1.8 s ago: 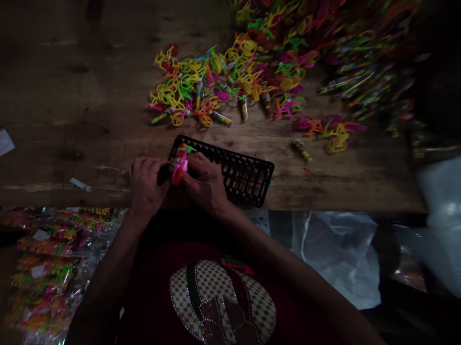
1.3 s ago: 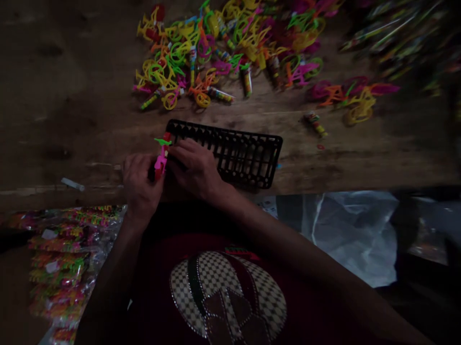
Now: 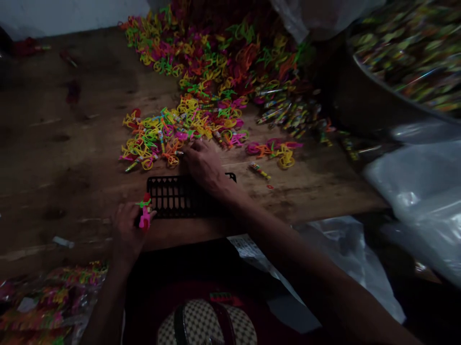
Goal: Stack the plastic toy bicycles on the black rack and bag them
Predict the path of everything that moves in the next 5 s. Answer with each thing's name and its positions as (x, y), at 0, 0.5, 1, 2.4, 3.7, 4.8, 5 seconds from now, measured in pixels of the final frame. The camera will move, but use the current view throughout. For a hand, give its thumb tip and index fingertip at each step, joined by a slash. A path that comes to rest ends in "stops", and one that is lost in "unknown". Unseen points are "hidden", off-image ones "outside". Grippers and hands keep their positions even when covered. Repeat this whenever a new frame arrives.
orange toy bicycle with yellow wheels: (171, 153) (185, 153) (198, 174) (162, 172) (151, 173) (157, 175) (158, 175)
left hand: (151, 210)/(148, 213) (151, 211)/(145, 218) (151, 210)/(147, 212) (131, 207)/(129, 187) (155, 184)/(144, 160) (149, 172)/(150, 156) (154, 181)/(154, 163)
right hand: (185, 156)/(181, 157) (191, 162)/(193, 165) (186, 195)/(185, 190) (159, 181)/(157, 184) (162, 180)/(152, 182) (181, 206)/(173, 202) (172, 207)/(164, 207)

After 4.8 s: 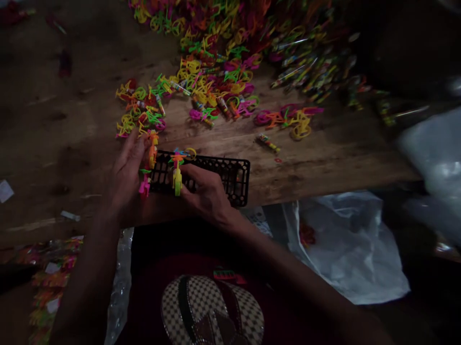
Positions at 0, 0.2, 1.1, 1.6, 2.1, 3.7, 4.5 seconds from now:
orange toy bicycle with yellow wheels: (152, 149) (154, 148) (150, 146) (150, 151) (145, 158) hidden (151, 168)
yellow toy bicycle with orange handlebar: (177, 176) (173, 174) (152, 186) hidden hidden (151, 189) (151, 189)
toy bicycle with green wheels: (184, 156) (181, 154) (175, 132) stops
green toy bicycle with pink handlebar: (203, 115) (203, 115) (203, 115) (203, 115) (195, 112) (233, 122) (214, 115)
small candy tube: hidden hidden hidden hidden (176, 88) (198, 116) hidden
left hand: (142, 144)/(144, 129) (148, 154)/(149, 136) (157, 153)/(150, 134) (159, 165)/(149, 138) (153, 170)/(139, 146) (196, 123)/(201, 112) (216, 142)/(209, 136)
right hand: (177, 179)/(169, 175) (168, 180)/(160, 181) (155, 185)/(153, 185) (181, 163)/(173, 164) (207, 100)/(203, 103) (238, 132)/(238, 133) (207, 149)/(206, 147)

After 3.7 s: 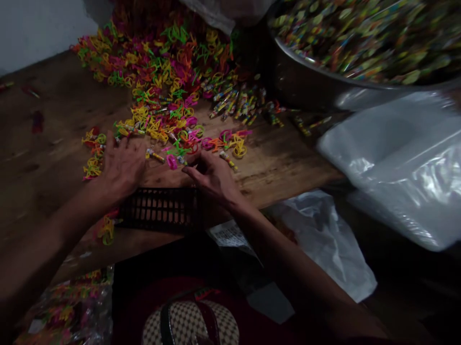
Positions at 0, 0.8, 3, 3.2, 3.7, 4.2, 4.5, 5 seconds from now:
orange toy bicycle with yellow wheels: hidden (98, 221) (102, 200) (101, 204) (96, 209) (106, 196) (108, 196) hidden
green toy bicycle with pink handlebar: (180, 159) (136, 174) (151, 208) (141, 214) (132, 220) (139, 201) (130, 189) (124, 193)
left hand: (148, 165)/(150, 156) (143, 193)/(142, 187) (113, 199)/(121, 178) (113, 207)/(121, 183) (110, 206)/(117, 183) (114, 205)/(110, 179) (113, 205)/(111, 179) (118, 190)/(114, 168)
right hand: (184, 168)/(185, 168) (137, 200)/(145, 193) (154, 214)/(150, 211) (139, 221)/(136, 218) (135, 224)/(130, 221) (133, 208)/(127, 206) (130, 193)/(126, 192) (129, 195)/(130, 199)

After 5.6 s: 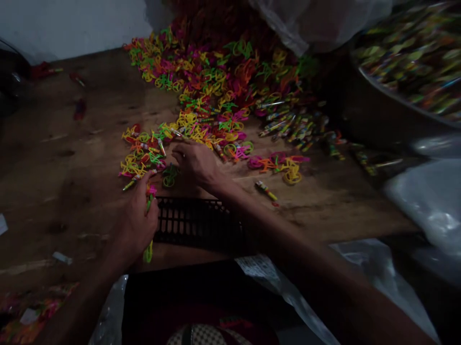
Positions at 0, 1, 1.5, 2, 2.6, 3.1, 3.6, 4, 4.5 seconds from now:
green toy bicycle with yellow handlebar: hidden (177, 222) (170, 230) (154, 227) hidden hidden (152, 234) stops
yellow toy bicycle with green handlebar: hidden (177, 140) (177, 140) (177, 140) (174, 134) (182, 150) (201, 196) (178, 193) (165, 192)
left hand: (154, 198)/(154, 172) (153, 205)/(147, 176) (154, 205)/(148, 177) (167, 218)/(140, 178) (159, 211)/(146, 173) (152, 205)/(149, 171) (164, 195)/(146, 165) (150, 191)/(158, 171) (151, 193)/(158, 173)
right hand: (175, 155)/(174, 158) (179, 225)/(173, 221) (169, 232)/(162, 229) (162, 237)/(156, 241) (184, 137)/(183, 136) (196, 152)/(192, 154) (197, 202)/(191, 196) (176, 199)/(167, 198) (167, 195)/(159, 190)

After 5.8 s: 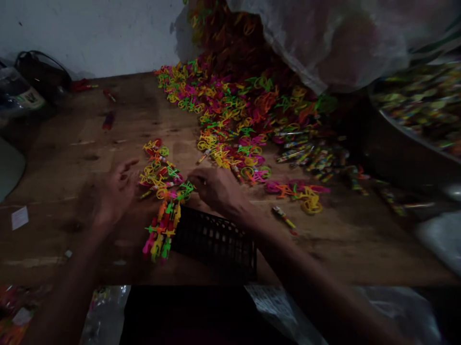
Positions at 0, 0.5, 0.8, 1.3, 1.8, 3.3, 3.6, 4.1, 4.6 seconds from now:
orange toy bicycle with yellow handlebar: hidden (166, 150) (195, 152) (220, 241) (195, 243) (184, 247) (192, 244) (185, 246) (174, 248)
yellow toy bicycle with pink handlebar: (149, 176) (152, 180) (156, 174) (159, 165) (156, 166) (136, 181) stops
left hand: (144, 178)/(145, 166) (156, 195)/(151, 189) (157, 184)/(158, 179) (164, 187)/(166, 178) (156, 173)/(153, 172) (145, 194)/(152, 196) (147, 195)/(154, 198) stops
right hand: (190, 180)/(188, 189) (175, 156)/(174, 158) (199, 157)/(199, 160) (209, 237)/(203, 232) (189, 241)/(183, 237) (183, 245)/(177, 243) (187, 246)/(183, 244) (184, 246)/(180, 246) (178, 245)/(169, 243)

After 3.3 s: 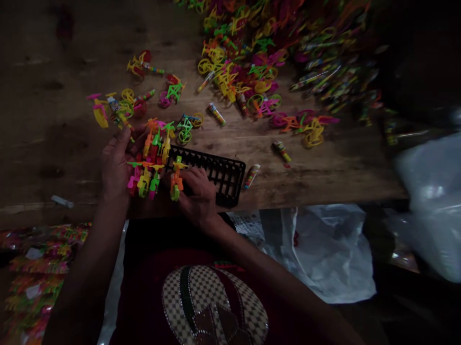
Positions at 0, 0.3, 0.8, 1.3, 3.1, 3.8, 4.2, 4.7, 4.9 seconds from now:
black plastic rack: (204, 174) (208, 178) (207, 177) (217, 176) stops
orange toy bicycle with yellow handlebar: (176, 179) (185, 175) (178, 178) (165, 182) (179, 186) stops
yellow toy bicycle with pink handlebar: (112, 109) (114, 113) (115, 115) (116, 111) (164, 67) (159, 39) (231, 68) (250, 97) (246, 109)
small candy tube: (115, 107) (115, 110) (118, 112) (120, 108) hidden (229, 111) (248, 111) stops
left hand: (126, 130)/(136, 132) (129, 130)/(138, 134) (129, 132)/(143, 136) (131, 132)/(141, 135) (201, 97)/(167, 107) (171, 79)/(155, 85) (241, 121)/(205, 115) (241, 92)/(218, 92) (230, 90)/(217, 95)
right hand: (174, 182)/(168, 181) (179, 183)/(175, 182) (176, 183)/(171, 184) (169, 183)/(160, 183) (171, 87)/(161, 115) (227, 123)/(226, 124) (218, 100)/(190, 119) (247, 119)/(232, 158) (239, 123)/(226, 159)

